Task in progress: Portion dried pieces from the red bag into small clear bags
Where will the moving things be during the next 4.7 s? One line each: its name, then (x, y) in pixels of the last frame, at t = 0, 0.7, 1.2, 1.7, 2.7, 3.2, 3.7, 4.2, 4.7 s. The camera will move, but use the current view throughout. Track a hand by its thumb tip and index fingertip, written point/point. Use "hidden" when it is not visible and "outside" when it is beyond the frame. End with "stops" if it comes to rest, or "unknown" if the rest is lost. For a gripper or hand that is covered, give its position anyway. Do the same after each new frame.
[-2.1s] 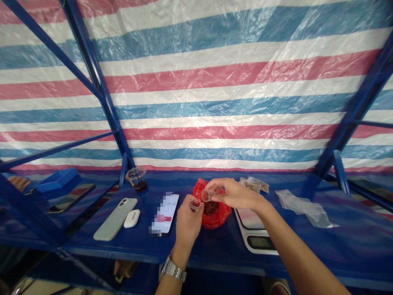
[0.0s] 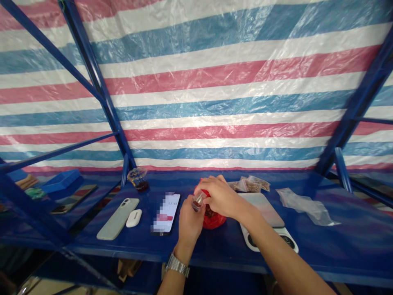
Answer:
small clear scoop cup: (200, 197) (210, 200) stops
small clear zip bag: (196, 206) (188, 200) (196, 196) (254, 200) (257, 210) (257, 209) (227, 209) (214, 213) (215, 205)
left hand: (204, 202)/(201, 203) (192, 196)/(189, 192) (203, 197)/(194, 185) (215, 200)/(202, 181) (211, 197)/(214, 196) (225, 206)/(230, 207) (225, 206)/(224, 205) (214, 207)/(219, 207) (211, 207)/(210, 198)
right hand: (206, 198)/(196, 198) (211, 198)/(206, 191) (208, 191)/(205, 196) (255, 189)/(258, 192) (265, 195)/(261, 195) (263, 196)/(260, 197) (224, 191)/(219, 191) (208, 193)/(202, 188) (218, 193)/(216, 186)

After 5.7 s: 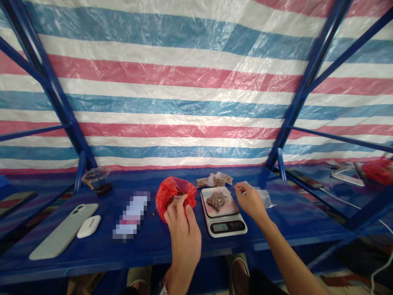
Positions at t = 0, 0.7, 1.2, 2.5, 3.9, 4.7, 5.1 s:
small clear zip bag: (217, 200) (217, 200) (218, 199) (168, 208) (179, 211) (193, 203) (218, 204)
left hand: (188, 207)/(189, 196) (192, 209)/(195, 202) (197, 212)/(201, 206) (182, 201)/(182, 199) (182, 209)/(194, 208) (194, 210)/(190, 195) (196, 212)/(191, 194)
right hand: (237, 188)/(234, 189) (232, 189)/(230, 192) (229, 191)/(228, 194) (175, 194)/(172, 190) (181, 196)/(178, 191) (203, 197)/(205, 191) (227, 192)/(226, 187)

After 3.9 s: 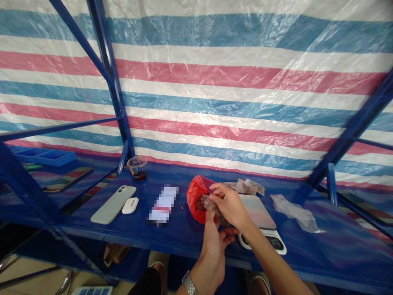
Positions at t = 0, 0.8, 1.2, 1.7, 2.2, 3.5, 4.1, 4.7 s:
small clear zip bag: (216, 211) (237, 205) (254, 213) (254, 212) (255, 213) (206, 207) (209, 207) (251, 203)
left hand: (212, 209)/(224, 210) (230, 213)/(225, 197) (231, 215)/(224, 195) (229, 220)/(229, 205) (228, 220)/(229, 207) (209, 198)/(215, 200) (209, 201)/(211, 199) (219, 204)/(216, 188)
right hand: (212, 195)/(208, 190) (240, 202)/(240, 196) (262, 201)/(260, 196) (273, 200)/(269, 200) (268, 201)/(264, 203) (207, 191)/(204, 194) (212, 192)/(210, 195) (256, 193)/(253, 196)

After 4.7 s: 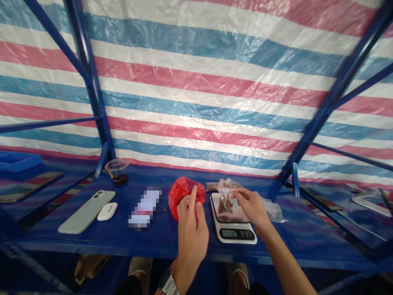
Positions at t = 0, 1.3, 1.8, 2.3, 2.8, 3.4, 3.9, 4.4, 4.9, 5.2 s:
small clear zip bag: (226, 200) (229, 205) (231, 203) (210, 209) (209, 210) (211, 210) stops
left hand: (198, 203)/(196, 188) (204, 214)/(208, 203) (208, 210)/(209, 201) (206, 199)/(206, 198) (207, 200)/(207, 201) (209, 200)/(210, 201) stops
right hand: (233, 191)/(231, 194) (240, 195)/(237, 200) (236, 194)/(234, 197) (214, 199)/(211, 200) (210, 199)/(209, 204) (211, 199)/(210, 205) (213, 199)/(212, 204) (212, 198)/(210, 202) (212, 199)/(213, 204) (211, 201)/(210, 206)

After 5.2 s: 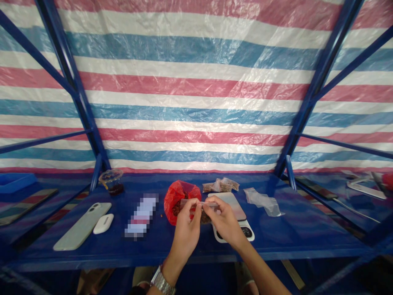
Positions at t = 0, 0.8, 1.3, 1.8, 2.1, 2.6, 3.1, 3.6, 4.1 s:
small clear zip bag: (205, 213) (203, 214) (216, 183) (222, 185) stops
small clear zip bag: hidden hidden hidden (252, 196) (252, 198) (211, 224) (179, 212) (142, 206) (167, 214)
left hand: (202, 203)/(204, 205) (197, 203)/(201, 206) (181, 199)/(188, 197) (179, 203)/(185, 201) (186, 205)/(193, 203) (226, 230)/(220, 211) (187, 212)/(189, 211) (148, 204)/(145, 203) (157, 222)/(165, 209)
right hand: (203, 203)/(204, 208) (206, 201)/(208, 210) (217, 178)/(217, 175) (254, 192)/(246, 188) (255, 198)/(245, 196) (220, 223)/(213, 230) (194, 210)/(184, 212) (179, 198)/(176, 199) (191, 209)/(186, 205)

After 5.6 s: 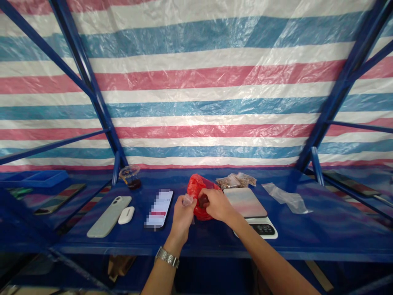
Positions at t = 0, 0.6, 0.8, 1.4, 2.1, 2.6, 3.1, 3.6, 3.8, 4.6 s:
small clear scoop cup: (204, 199) (200, 198) (200, 198) (203, 191) (209, 196) (205, 200) (204, 195) (195, 195) (194, 193) (212, 204)
left hand: (195, 198)/(192, 200) (186, 206)/(194, 195) (195, 204)/(197, 198) (198, 199)/(195, 199) unknown
right hand: (209, 204)/(201, 201) (205, 202)/(198, 198) (204, 202)/(196, 197) (211, 196)/(198, 193) (214, 198)/(206, 195) (209, 204)/(201, 199) (207, 198)/(202, 194) (203, 196)/(191, 194) (202, 192)/(190, 191) (221, 209)/(209, 206)

